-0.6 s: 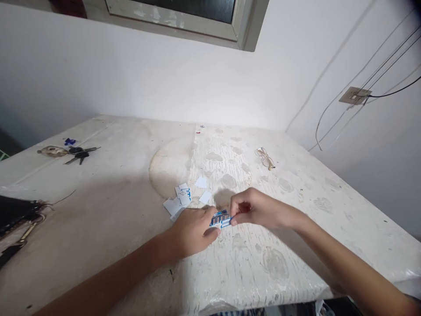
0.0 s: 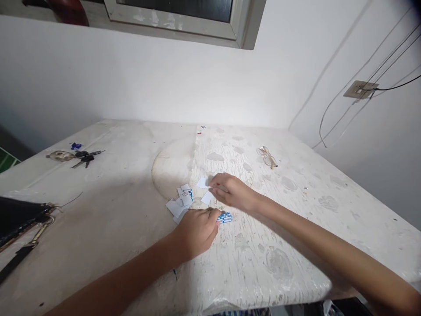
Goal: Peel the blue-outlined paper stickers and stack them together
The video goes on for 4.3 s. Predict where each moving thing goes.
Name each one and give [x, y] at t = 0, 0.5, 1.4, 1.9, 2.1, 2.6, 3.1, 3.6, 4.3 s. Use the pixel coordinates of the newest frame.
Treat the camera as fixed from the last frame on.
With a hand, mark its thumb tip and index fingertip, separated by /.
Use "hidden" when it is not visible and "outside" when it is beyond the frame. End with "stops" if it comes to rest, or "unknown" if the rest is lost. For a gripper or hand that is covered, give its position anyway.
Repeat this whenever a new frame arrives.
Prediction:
white-backed paper sticker: [203, 183] [211, 187] [233, 198] hidden hidden hidden hidden hidden hidden
white-backed paper sticker: [207, 198] [207, 198] [207, 198] [207, 198] [207, 198] [207, 198] [207, 198] [207, 198] [217, 202]
left hand: [217, 222]/[220, 220] [216, 222]/[221, 220] [216, 220]/[219, 218] [219, 227]/[217, 224] [217, 223]/[216, 226] [217, 223]/[223, 215] [221, 223]/[221, 218] [206, 226]/[215, 225] [206, 219]/[209, 225]
right hand: [215, 189]/[210, 190] [203, 182]/[201, 183] [233, 195]/[234, 194] [231, 219]/[224, 222] [230, 220]/[223, 221] [230, 221]/[226, 221] [232, 221]/[225, 219] [217, 200]/[212, 201] [220, 196]/[221, 201]

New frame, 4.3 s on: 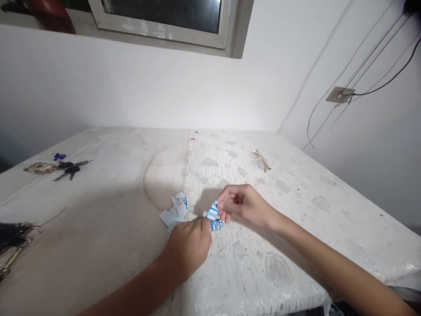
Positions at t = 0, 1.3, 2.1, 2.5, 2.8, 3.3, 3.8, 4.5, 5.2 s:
white sticker with blue markings: [181, 202] [181, 202] [185, 207] [225, 227] [229, 236] hidden hidden hidden hidden
left hand: [202, 229]/[206, 235] [207, 234]/[207, 239] [207, 235]/[208, 236] [210, 231]/[207, 233] [211, 232]/[207, 234] [207, 234]/[204, 239] [205, 235]/[204, 238] [212, 231]/[209, 232] [209, 232]/[209, 236]
right hand: [216, 205]/[217, 210] [217, 233]/[208, 221] [187, 203]/[188, 203] [221, 216]/[223, 216] [226, 224]/[230, 229] [224, 230]/[229, 241] [225, 233]/[232, 244] [231, 221]/[223, 219] [221, 236]/[217, 215]

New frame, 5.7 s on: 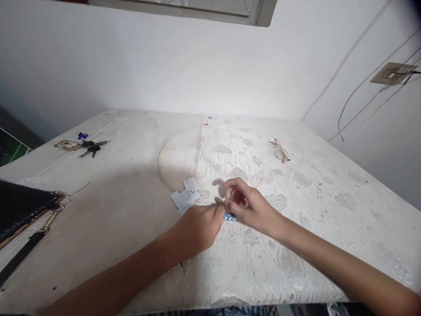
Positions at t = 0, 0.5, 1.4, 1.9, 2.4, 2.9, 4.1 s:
stack of blue-outlined paper stickers: [230, 217] [240, 235] [239, 234] [224, 208] [222, 208] [221, 214] [223, 210]
small bunch of white-backed stickers: [185, 197] [182, 202] [215, 202] [238, 202] [237, 215] [237, 224] [245, 217]
left hand: [220, 219]/[221, 219] [219, 233]/[224, 236] [220, 236]/[224, 239] [217, 212]/[215, 215] [217, 213]/[214, 217] [215, 219]/[215, 217] [219, 216]/[216, 214]
right hand: [227, 202]/[221, 190] [188, 207]/[172, 195] [179, 188]/[177, 195] [237, 198]/[232, 183] [235, 210]/[228, 211] [234, 218]/[223, 220] [242, 212]/[231, 201]

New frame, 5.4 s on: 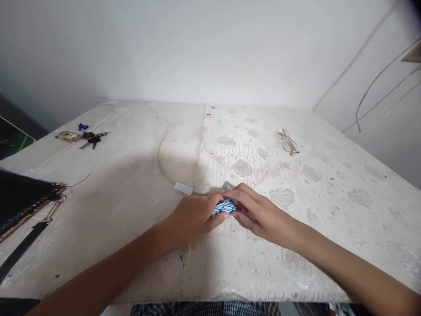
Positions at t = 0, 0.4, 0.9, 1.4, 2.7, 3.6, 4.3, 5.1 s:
left hand: [226, 213]/[222, 208] [225, 213]/[222, 207] [227, 210]/[216, 214] [225, 211]/[220, 208] [227, 214]/[222, 208] [224, 222]/[219, 211] [221, 213]/[219, 209] [218, 213]/[217, 215]
right hand: [237, 212]/[219, 193] [238, 212]/[223, 194] [234, 208]/[229, 210] [245, 207]/[244, 211] [239, 214]/[228, 201] [234, 216]/[240, 219] [231, 211]/[222, 199] [226, 186]/[220, 184]

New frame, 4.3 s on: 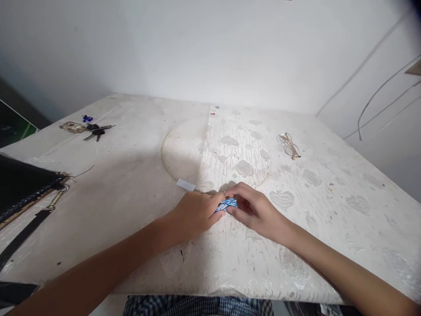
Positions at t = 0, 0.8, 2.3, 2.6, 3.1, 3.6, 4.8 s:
stack of blue-outlined paper stickers: [227, 205] [231, 208] [228, 206] [231, 207] [231, 210] [231, 213] [229, 208]
left hand: [222, 211]/[220, 207] [219, 211]/[218, 213] [228, 214]/[220, 207] [228, 212]/[221, 207] [230, 216]/[226, 206] [227, 222]/[231, 212] [226, 201]/[224, 208]
right hand: [232, 209]/[224, 197] [228, 184]/[223, 182] [239, 220]/[235, 222] [237, 213]/[228, 187] [237, 216]/[223, 192] [237, 218]/[221, 202] [238, 211]/[227, 207]

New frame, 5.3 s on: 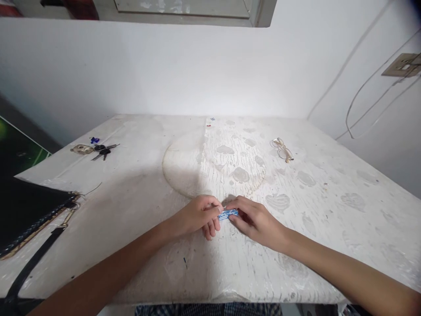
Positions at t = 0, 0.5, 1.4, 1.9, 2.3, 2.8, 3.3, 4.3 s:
stack of blue-outlined paper stickers: [228, 214] [228, 213] [226, 213] [229, 207] [228, 207] [229, 203] [217, 198] [180, 118]
half stack of blue-outlined paper stickers: hidden hidden hidden hidden hidden hidden [238, 197] [249, 130]
left hand: [227, 208]/[224, 216] [227, 207]/[224, 216] [221, 216]/[212, 223] [235, 212]/[237, 198] [236, 206]/[239, 209] [232, 204]/[233, 207] [221, 192]/[220, 200] [186, 123]/[186, 113]
right hand: [234, 216]/[224, 211] [233, 216]/[220, 208] [231, 216]/[223, 215] [236, 208]/[239, 203] [232, 211]/[230, 200] [232, 206]/[235, 206] [237, 199]/[234, 194] [250, 132]/[242, 123]

